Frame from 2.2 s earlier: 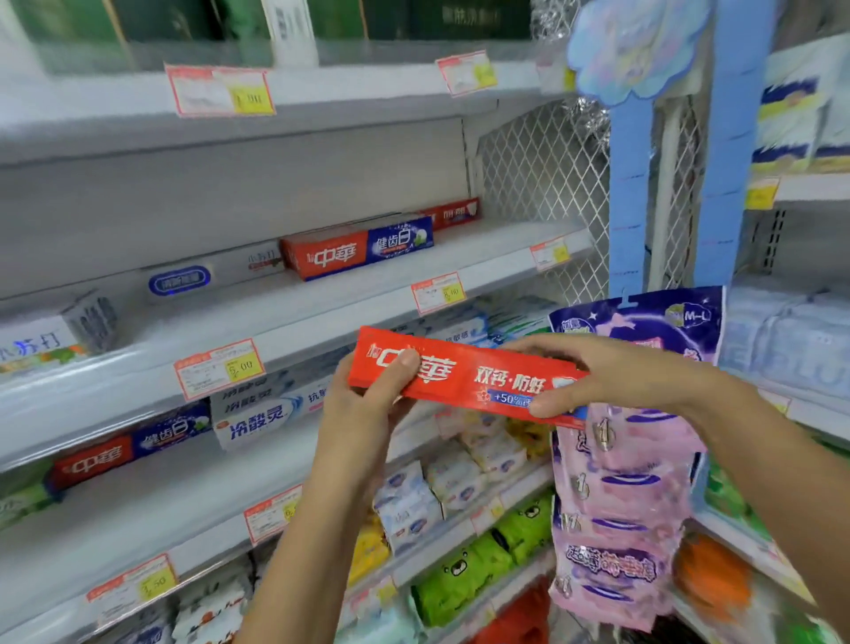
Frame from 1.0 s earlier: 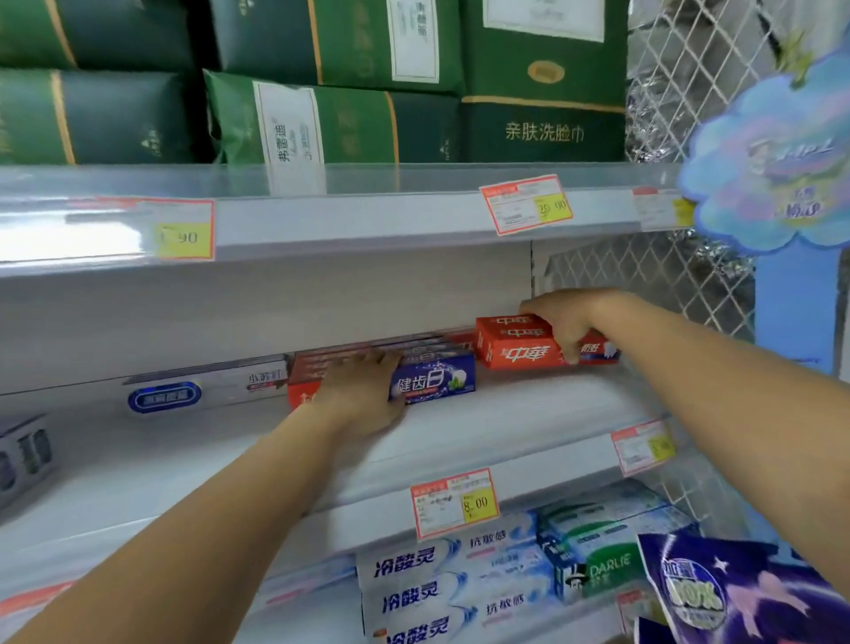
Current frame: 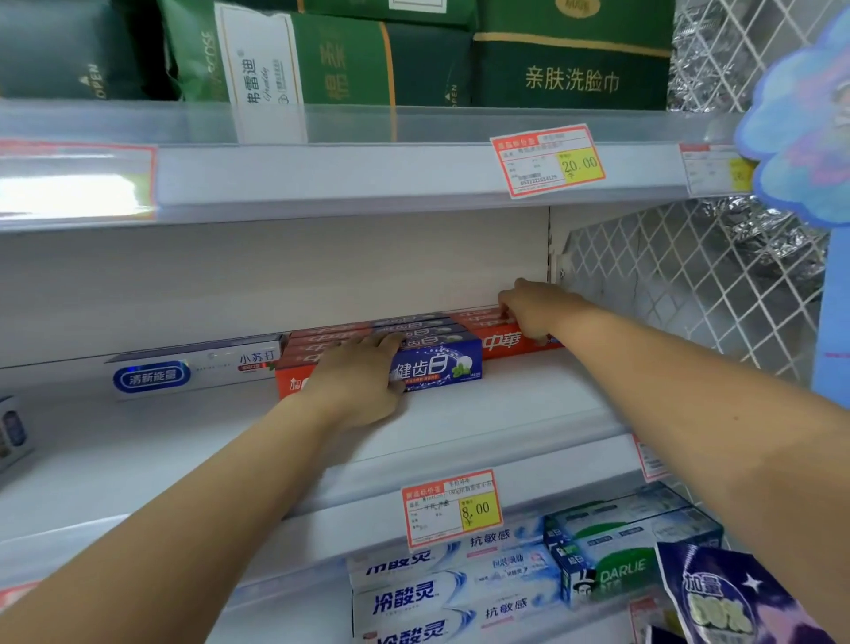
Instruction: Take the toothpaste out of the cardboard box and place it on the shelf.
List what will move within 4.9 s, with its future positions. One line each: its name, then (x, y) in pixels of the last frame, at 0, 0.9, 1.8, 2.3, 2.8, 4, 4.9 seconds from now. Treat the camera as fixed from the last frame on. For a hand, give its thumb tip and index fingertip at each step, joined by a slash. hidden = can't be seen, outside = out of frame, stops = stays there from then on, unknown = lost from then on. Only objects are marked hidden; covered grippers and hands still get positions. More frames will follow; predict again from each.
red toothpaste box: (511, 336) (518, 402) stops
left hand: (406, 375)/(403, 325) outside outside outside outside outside outside
right hand: (527, 320)/(507, 309) outside outside outside outside outside outside

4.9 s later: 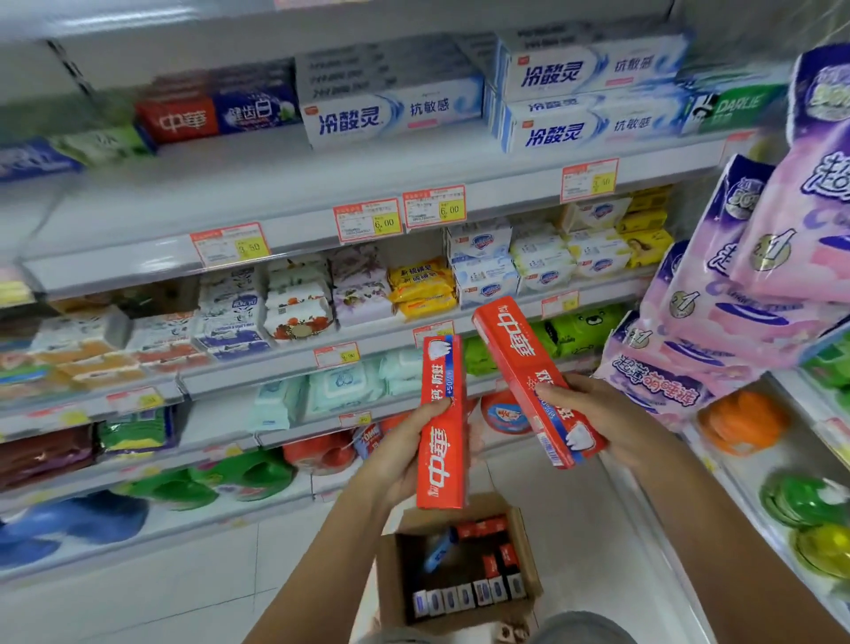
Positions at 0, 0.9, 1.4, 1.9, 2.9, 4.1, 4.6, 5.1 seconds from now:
red toothpaste box: (442, 422) hidden hidden (469, 444) (586, 357) outside outside outside
red toothpaste box: (538, 381) (552, 409) (545, 358) (479, 411) (567, 313) outside outside outside
right hand: (535, 393)/(526, 387) (552, 383)/(575, 410) (545, 300)/(571, 351) (486, 367)/(515, 365) (648, 237)/(608, 220) outside outside outside

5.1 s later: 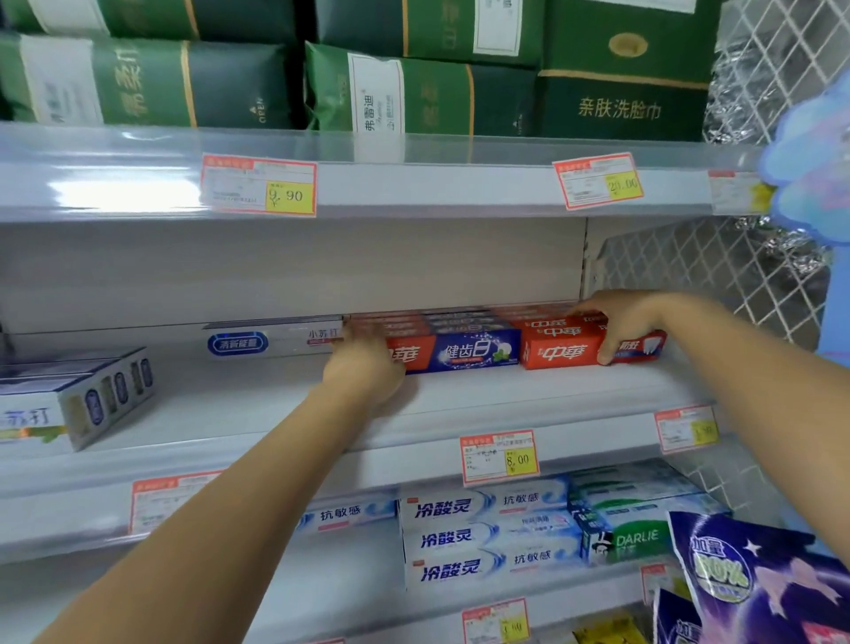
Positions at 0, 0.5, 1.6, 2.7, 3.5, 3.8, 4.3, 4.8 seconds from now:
left hand: (390, 359)/(375, 331) (388, 361)/(383, 343) outside outside outside outside outside outside
right hand: (598, 363)/(567, 313) (588, 357)/(562, 315) outside outside outside outside outside outside

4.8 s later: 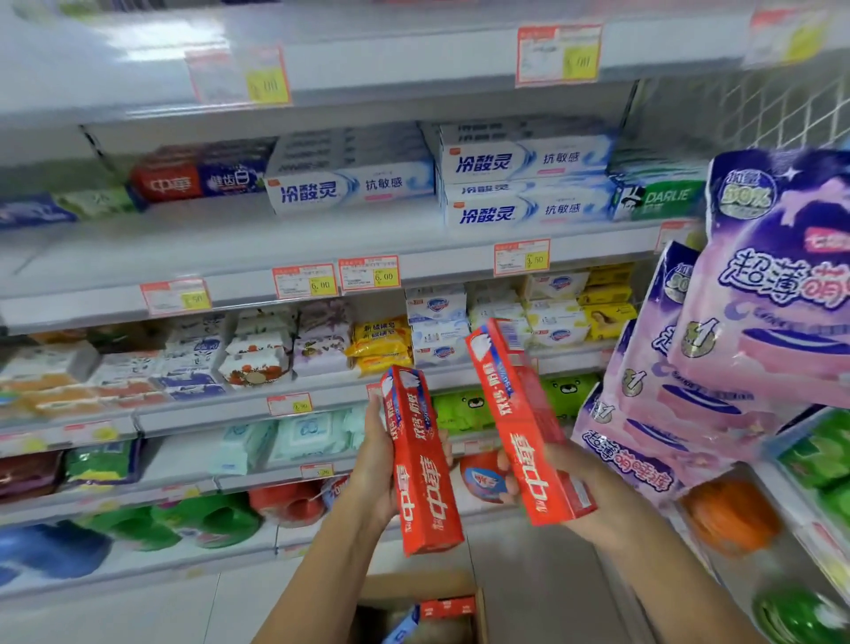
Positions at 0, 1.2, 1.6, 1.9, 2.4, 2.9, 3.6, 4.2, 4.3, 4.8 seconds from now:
red toothpaste box: (421, 458) (430, 434) (432, 466) (446, 452) (468, 456) (552, 385) outside outside outside outside
red toothpaste box: (530, 421) (586, 414) (593, 422) (565, 462) (514, 485) (574, 382) outside outside outside outside
left hand: (383, 388)/(437, 422) (407, 398)/(431, 407) (458, 444)/(456, 458) (467, 441)/(474, 436) (497, 427)/(497, 430) (617, 405)/(595, 355) outside outside outside outside
right hand: (539, 460)/(494, 438) (596, 385)/(597, 379) (604, 398)/(602, 389) (580, 432)/(572, 424) (534, 450)/(521, 433) (594, 291)/(616, 294) outside outside outside outside

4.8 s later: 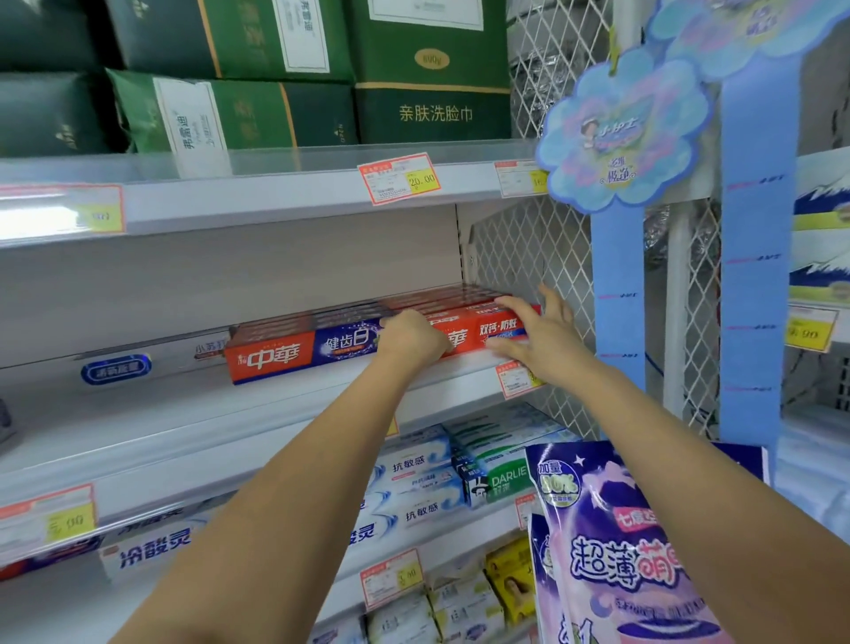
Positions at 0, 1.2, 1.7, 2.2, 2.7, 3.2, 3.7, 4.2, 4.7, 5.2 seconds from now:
red toothpaste box: (473, 332) hidden hidden hidden hidden hidden hidden hidden hidden (424, 359)
left hand: (449, 343)/(416, 332) outside outside outside outside outside outside outside outside outside
right hand: (486, 339)/(499, 296) outside outside outside outside outside outside outside outside outside

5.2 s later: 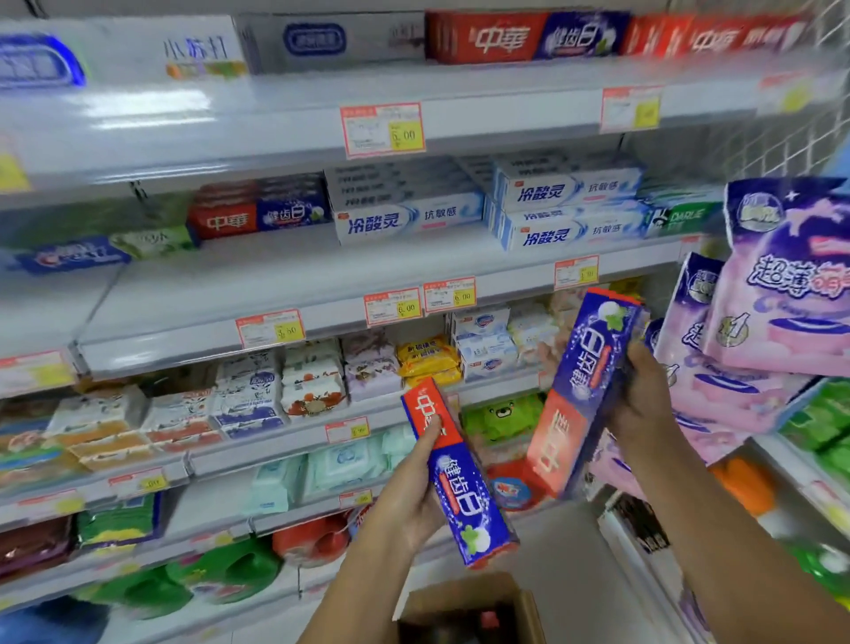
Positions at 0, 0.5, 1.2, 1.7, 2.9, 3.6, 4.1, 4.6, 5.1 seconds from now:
red and blue toothpaste box: (458, 471) (466, 437) (436, 362) (295, 348) (252, 245) (249, 241) (249, 241) (223, 234) hidden
red and blue toothpaste box: (584, 392) (530, 342) (442, 352) (333, 320) (247, 227) (243, 221) (242, 221) (218, 215) hidden
left hand: (449, 422)/(467, 439) (436, 409)/(454, 410) (428, 312)/(421, 319) (275, 313)/(321, 300) (209, 253)/(195, 223) (206, 244)/(178, 221) (200, 242)/(181, 218) (201, 266)/(205, 260) (407, 551)/(393, 555)
right hand: (642, 338)/(575, 316) (569, 350)/(581, 279) (481, 409)/(505, 353) (338, 394)/(332, 305) (285, 239)/(257, 197) (273, 236)/(267, 197) (269, 236)/(271, 195) (259, 249)/(276, 245) (466, 534)/(474, 528)

